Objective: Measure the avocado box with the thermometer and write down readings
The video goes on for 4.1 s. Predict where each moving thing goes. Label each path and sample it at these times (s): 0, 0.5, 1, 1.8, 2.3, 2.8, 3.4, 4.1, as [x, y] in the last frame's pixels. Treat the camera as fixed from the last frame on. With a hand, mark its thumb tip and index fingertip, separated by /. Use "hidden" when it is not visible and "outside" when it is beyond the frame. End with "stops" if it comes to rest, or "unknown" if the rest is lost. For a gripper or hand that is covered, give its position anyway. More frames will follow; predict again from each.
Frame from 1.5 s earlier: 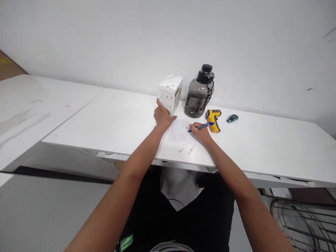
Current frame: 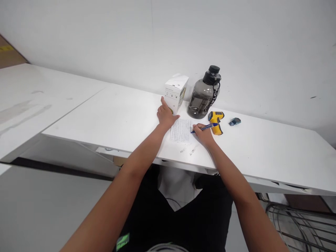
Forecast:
white avocado Super Meal box: [176, 93] [176, 93] [176, 93] [175, 92] [175, 92] [164, 90] [172, 82] [197, 90]
blue pen: [204, 128] [203, 128] [209, 128] [192, 120] [195, 118] [198, 119] stops
yellow infrared thermometer: [216, 120] [216, 120] [216, 120] [216, 120] [216, 120] [216, 117] [228, 110] [215, 109]
left hand: [178, 116]/[162, 96] [178, 116]/[162, 96] [178, 116]/[163, 96] [178, 114]/[163, 97] [177, 113]/[162, 97] [172, 102]/[159, 100] [167, 95]/[163, 94] [185, 111]/[173, 89]
right hand: [193, 125]/[195, 132] [194, 125]/[197, 132] [197, 120]/[197, 125] [200, 123]/[198, 119] [199, 122]/[198, 120] [210, 121]/[210, 119] [220, 116]/[230, 111] [216, 123]/[208, 125]

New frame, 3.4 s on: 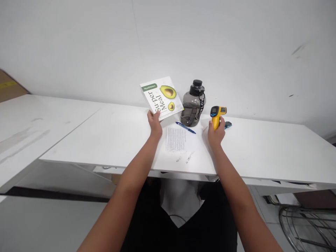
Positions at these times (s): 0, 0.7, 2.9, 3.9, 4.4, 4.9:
white avocado Super Meal box: [162, 98] [183, 103] [166, 96] [162, 104] stops
yellow infrared thermometer: [217, 115] [202, 117] [207, 114] [219, 113] [206, 124] [207, 127]
left hand: [159, 109]/[156, 108] [176, 122]/[164, 103] [168, 114]/[149, 102] [166, 116]/[151, 106] [167, 119]/[153, 110] [166, 122]/[154, 113]
right hand: [211, 122]/[220, 117] [205, 130]/[200, 132] [207, 125]/[200, 125] [213, 119]/[215, 117] [203, 130]/[208, 127] [191, 132]/[192, 131]

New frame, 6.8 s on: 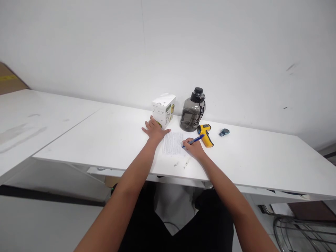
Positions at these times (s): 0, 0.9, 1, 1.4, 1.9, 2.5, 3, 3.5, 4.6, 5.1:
white avocado Super Meal box: [164, 111] [164, 111] [164, 111] [164, 111] [164, 111] [164, 111] [164, 111] [163, 109] [183, 111] [188, 114]
blue pen: [194, 141] [194, 140] [194, 140] [193, 141] [193, 141] [190, 144] [184, 142] stops
yellow infrared thermometer: [205, 134] [205, 134] [205, 134] [205, 134] [205, 134] [205, 134] [205, 134] [205, 130] [222, 125] [215, 127]
right hand: [183, 141]/[184, 146] [183, 141]/[185, 145] [184, 140]/[185, 145] [184, 140]/[185, 145] [183, 141]/[185, 146] [189, 139]/[187, 134] [199, 135]/[197, 132] [201, 135]/[207, 132] [212, 126]/[218, 126] [203, 132]/[207, 131]

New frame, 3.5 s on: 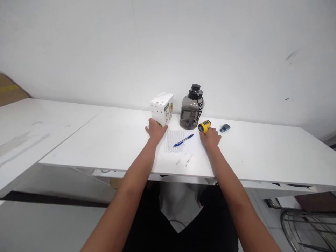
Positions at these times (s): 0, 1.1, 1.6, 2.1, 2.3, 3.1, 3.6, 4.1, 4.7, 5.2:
white avocado Super Meal box: [162, 109] [182, 109] [186, 112] [186, 109] [186, 109] [186, 108] [186, 108] [165, 100] [163, 109] [168, 110]
yellow infrared thermometer: [205, 127] [221, 121] [213, 122] [203, 124] [204, 124] [204, 124] [204, 123] [214, 120] [213, 124] [213, 123]
left hand: [167, 126]/[155, 118] [171, 121]/[173, 115] [173, 119]/[169, 109] [176, 123]/[166, 109] [178, 125]/[166, 109] [178, 124]/[166, 109] [178, 125]/[166, 109] [163, 115]/[148, 107] [163, 118]/[150, 112] [168, 120]/[156, 111]
right hand: [202, 132]/[208, 129] [212, 123]/[218, 122] [203, 129]/[207, 128] [199, 132]/[203, 133] [199, 131]/[202, 132] [197, 131]/[201, 133] [198, 131]/[201, 133] [204, 127]/[209, 126] [203, 128]/[206, 129] [202, 128]/[205, 130]

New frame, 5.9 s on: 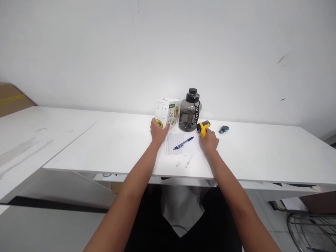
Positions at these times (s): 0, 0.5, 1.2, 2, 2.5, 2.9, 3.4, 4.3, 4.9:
blue pen: [184, 143] [184, 143] [195, 142] stops
right hand: [201, 134]/[206, 129] [195, 135]/[193, 133] [186, 136]/[187, 142] [185, 137]/[186, 146] [186, 137]/[187, 146] [186, 137]/[187, 146] [187, 137]/[187, 145] [187, 137]/[188, 145] [187, 134]/[188, 142]

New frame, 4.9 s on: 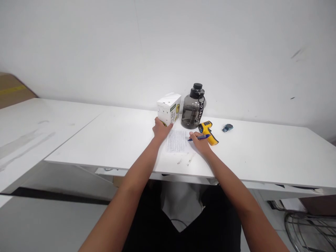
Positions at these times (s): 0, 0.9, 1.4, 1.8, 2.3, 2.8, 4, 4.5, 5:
white avocado Super Meal box: [169, 109] [165, 108] [181, 107] [184, 111] [188, 111] [187, 110] [184, 111] [165, 109] [166, 109]
blue pen: [199, 138] [190, 142] stops
yellow infrared thermometer: [207, 131] [206, 127] [206, 128] [219, 118] [205, 121] [207, 121] [203, 122] [209, 123] [208, 127]
left hand: [171, 124]/[162, 118] [161, 115]/[158, 114] [173, 118]/[172, 115] [175, 121]/[172, 115] [178, 123]/[170, 111] [178, 123]/[170, 110] [176, 121]/[169, 112] [167, 116]/[154, 110] [170, 120]/[157, 114]
right hand: [190, 132]/[190, 140] [205, 130]/[205, 130] [201, 133]/[208, 132] [211, 123]/[211, 124] [202, 134]/[202, 135] [206, 135]/[207, 134] [199, 132]/[201, 132] [203, 128]/[210, 124] [205, 131]/[210, 129]

